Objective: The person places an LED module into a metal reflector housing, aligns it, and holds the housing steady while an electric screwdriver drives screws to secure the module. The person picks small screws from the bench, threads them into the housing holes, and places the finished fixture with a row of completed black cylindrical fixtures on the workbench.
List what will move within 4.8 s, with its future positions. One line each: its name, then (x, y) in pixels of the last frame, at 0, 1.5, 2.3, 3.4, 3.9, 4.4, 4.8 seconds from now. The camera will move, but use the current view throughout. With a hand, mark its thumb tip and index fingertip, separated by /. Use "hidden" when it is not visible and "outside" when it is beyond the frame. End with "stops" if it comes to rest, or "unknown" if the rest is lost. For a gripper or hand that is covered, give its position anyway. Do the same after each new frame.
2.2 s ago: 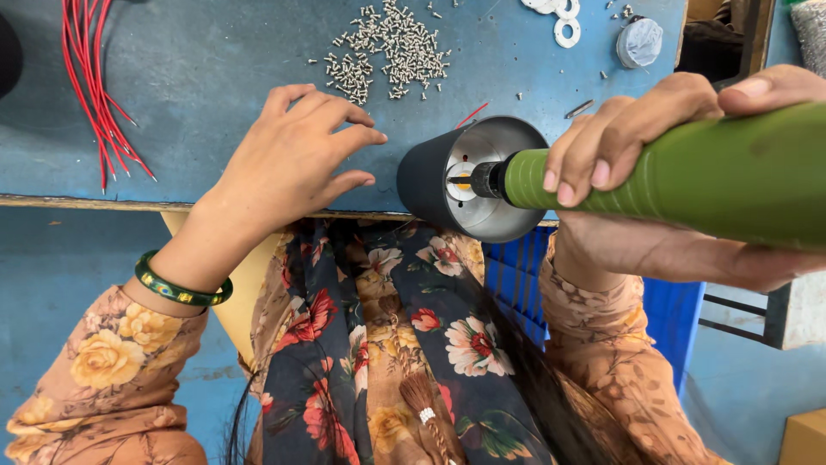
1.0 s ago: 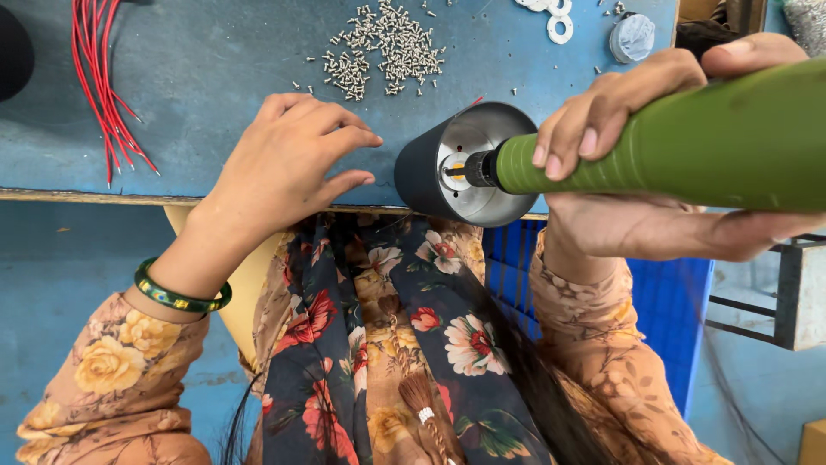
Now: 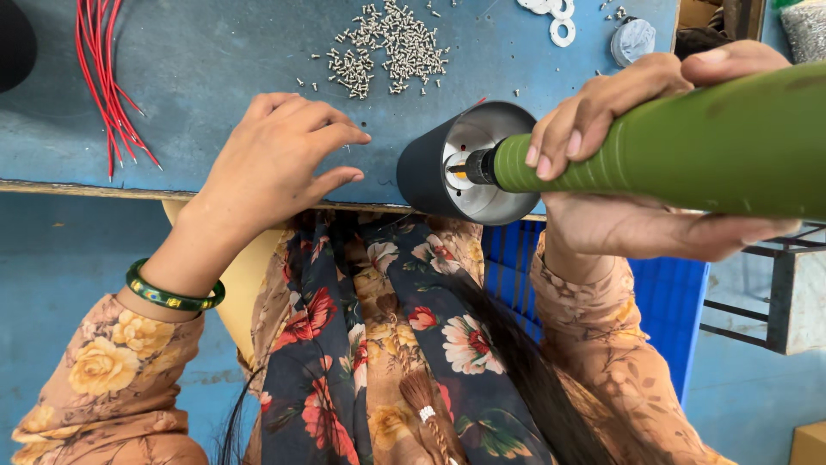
green electric screwdriver: (671, 149) (783, 149) (754, 95) (728, 96) (767, 85) (751, 81) (751, 81)
black cylindrical reflector housing: (470, 164) (470, 164) (470, 164) (470, 164) (470, 164) (471, 189) (463, 212)
left hand: (354, 178)/(358, 141) (346, 96)/(343, 87) (446, 185)/(448, 180) (465, 185)/(461, 183) (414, 249)/(451, 185) (438, 190)/(433, 188) (434, 205)/(424, 193)
right hand: (798, 246)/(703, 77) outside (806, 156)/(733, 79) (788, 153)/(710, 87) (768, 174)/(770, 103) (441, 246)/(470, 149) (431, 217)/(452, 158)

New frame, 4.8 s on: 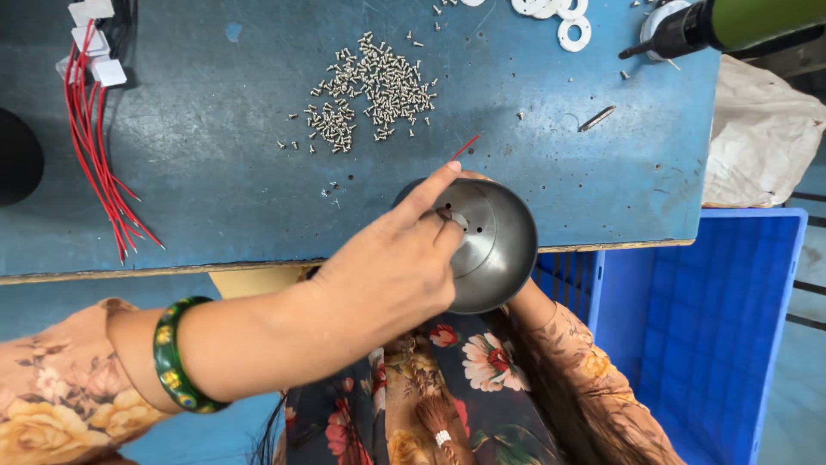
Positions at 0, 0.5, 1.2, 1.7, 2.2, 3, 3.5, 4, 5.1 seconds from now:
black cylindrical reflector housing: (470, 244) (474, 242) (472, 221) (474, 226) (475, 229) (478, 230) (477, 235) (478, 234) (479, 217)
left hand: (418, 268)/(410, 252) (416, 268)/(415, 251) (413, 257)/(416, 251) (394, 276)/(391, 276) (439, 331)/(443, 284) (456, 247)/(457, 242) (461, 242)/(461, 238) (458, 246)/(461, 239) (296, 160)/(282, 139)
right hand: (436, 252)/(458, 182) (440, 246)/(458, 189) (432, 228)/(441, 183) (440, 229)/(445, 192) (431, 233)/(432, 204) (446, 234)/(450, 198) (448, 236)/(445, 204) (447, 236)/(447, 203) (462, 239)/(464, 179)

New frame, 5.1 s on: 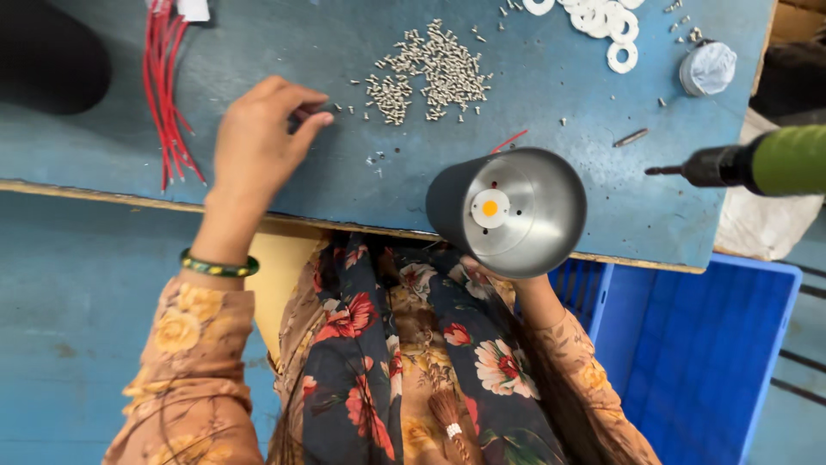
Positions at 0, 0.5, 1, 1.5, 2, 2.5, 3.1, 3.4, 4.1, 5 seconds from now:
green electric screwdriver: (777, 161) (777, 161) (777, 161) (777, 161) (777, 161) outside (749, 206) (751, 213) (750, 219) (764, 276)
small silver screw: hidden hidden hidden hidden hidden (439, 168) (462, 196) (467, 199) (474, 203) (521, 231)
left hand: (348, 124)/(339, 102) (348, 110)/(341, 105) (326, 94)/(319, 87) (327, 101)/(321, 93) (341, 105)/(336, 96) (422, 176)/(427, 163) (445, 204)/(457, 190) (449, 206)/(464, 191) (463, 220)/(485, 174) (423, 265)/(452, 236)
right hand: (484, 234)/(492, 180) (742, 264)/outside outside unknown

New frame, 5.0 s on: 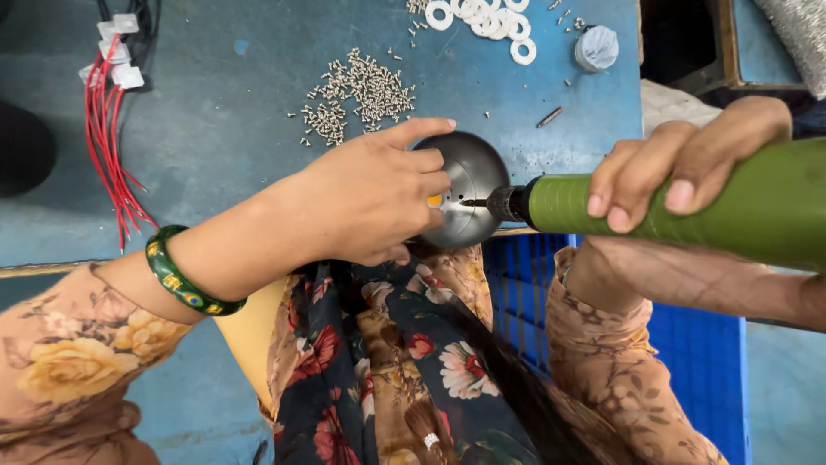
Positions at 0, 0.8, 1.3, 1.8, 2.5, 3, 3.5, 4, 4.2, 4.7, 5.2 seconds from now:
green electric screwdriver: (684, 204) (644, 207) (649, 208) (645, 212) (614, 187) (649, 178) (757, 249) (675, 207) (691, 222) (682, 271) (633, 273)
small silver screw: (460, 203) (464, 179) (465, 174) (450, 192) hidden hidden hidden hidden hidden hidden hidden
small silver screw: hidden hidden hidden hidden hidden hidden hidden hidden hidden (406, 227) (411, 266)
left hand: (389, 263)/(408, 230) (409, 219)/(411, 218) (413, 226)/(408, 229) (402, 238)/(402, 240) (420, 249)/(420, 248) (418, 235)/(417, 235) (384, 219)/(397, 202) (300, 144)/(288, 126) (309, 139)/(299, 135) (379, 218)/(379, 211) (401, 270)/(405, 263)
right hand: outside/(714, 196) (611, 269)/(676, 202) (612, 250)/(673, 205) (770, 297)/(680, 239) (635, 242)/(630, 210) (768, 199)/(668, 167) outside/(770, 218) (792, 235)/(691, 178) (795, 254)/(685, 199) (744, 309)/(650, 251) (683, 267)/(627, 257)

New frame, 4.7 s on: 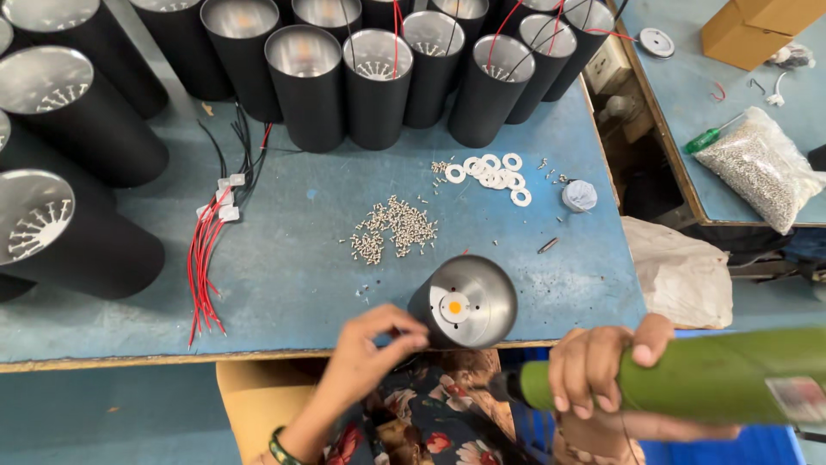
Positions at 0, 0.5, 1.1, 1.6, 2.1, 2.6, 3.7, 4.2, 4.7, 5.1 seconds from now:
green electric screwdriver: (678, 381) (628, 379) (638, 379) outside (695, 286) (632, 289) (602, 286) (562, 279) (591, 291) (592, 292)
small silver screw: (427, 340) (432, 379) (433, 386) hidden hidden hidden hidden hidden hidden hidden
left hand: (404, 330)/(404, 324) (422, 383)/(426, 376) (421, 390)/(428, 376) (412, 355)/(409, 308) (468, 366)/(457, 272) (476, 367)/(467, 286) (482, 374)/(473, 283) stops
right hand: (744, 420)/(642, 361) (670, 373)/(618, 361) (737, 419)/(627, 355) outside/(781, 275) (733, 346)/(612, 235) (744, 354)/(622, 255) (731, 341)/(608, 253) (631, 312)/(561, 234) (691, 319)/(606, 255) (727, 354)/(603, 245)

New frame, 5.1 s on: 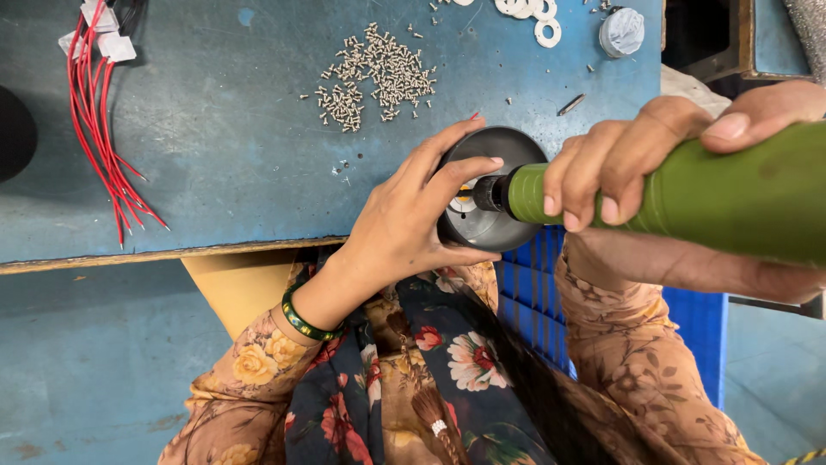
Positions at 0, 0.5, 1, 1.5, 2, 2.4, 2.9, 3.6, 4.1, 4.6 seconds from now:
green electric screwdriver: (678, 194) (673, 186) (602, 150) (654, 157) (703, 192) (681, 177) (675, 187) (633, 208) (673, 177) (714, 175)
black cylindrical reflector housing: (483, 190) (483, 189) (476, 186) (482, 188) (488, 187) (487, 188) (489, 189) (474, 173) (487, 188) (479, 266)
left hand: (492, 258)/(496, 161) (493, 257)/(494, 154) (508, 249)/(478, 117) (501, 255)/(475, 122) (496, 255)/(472, 121) (497, 252)/(474, 120) (498, 254)/(474, 124) (502, 260)/(478, 126) (499, 254)/(472, 125) (480, 314)/(485, 261)
right hand: outside/(725, 131) outside/(713, 138) (627, 137)/(583, 125) (751, 197)/(690, 177) (718, 237)/(752, 171) outside/(709, 144) outside/(739, 127) (639, 260)/(661, 220) (802, 220)/(744, 126) (815, 167)/(801, 102)

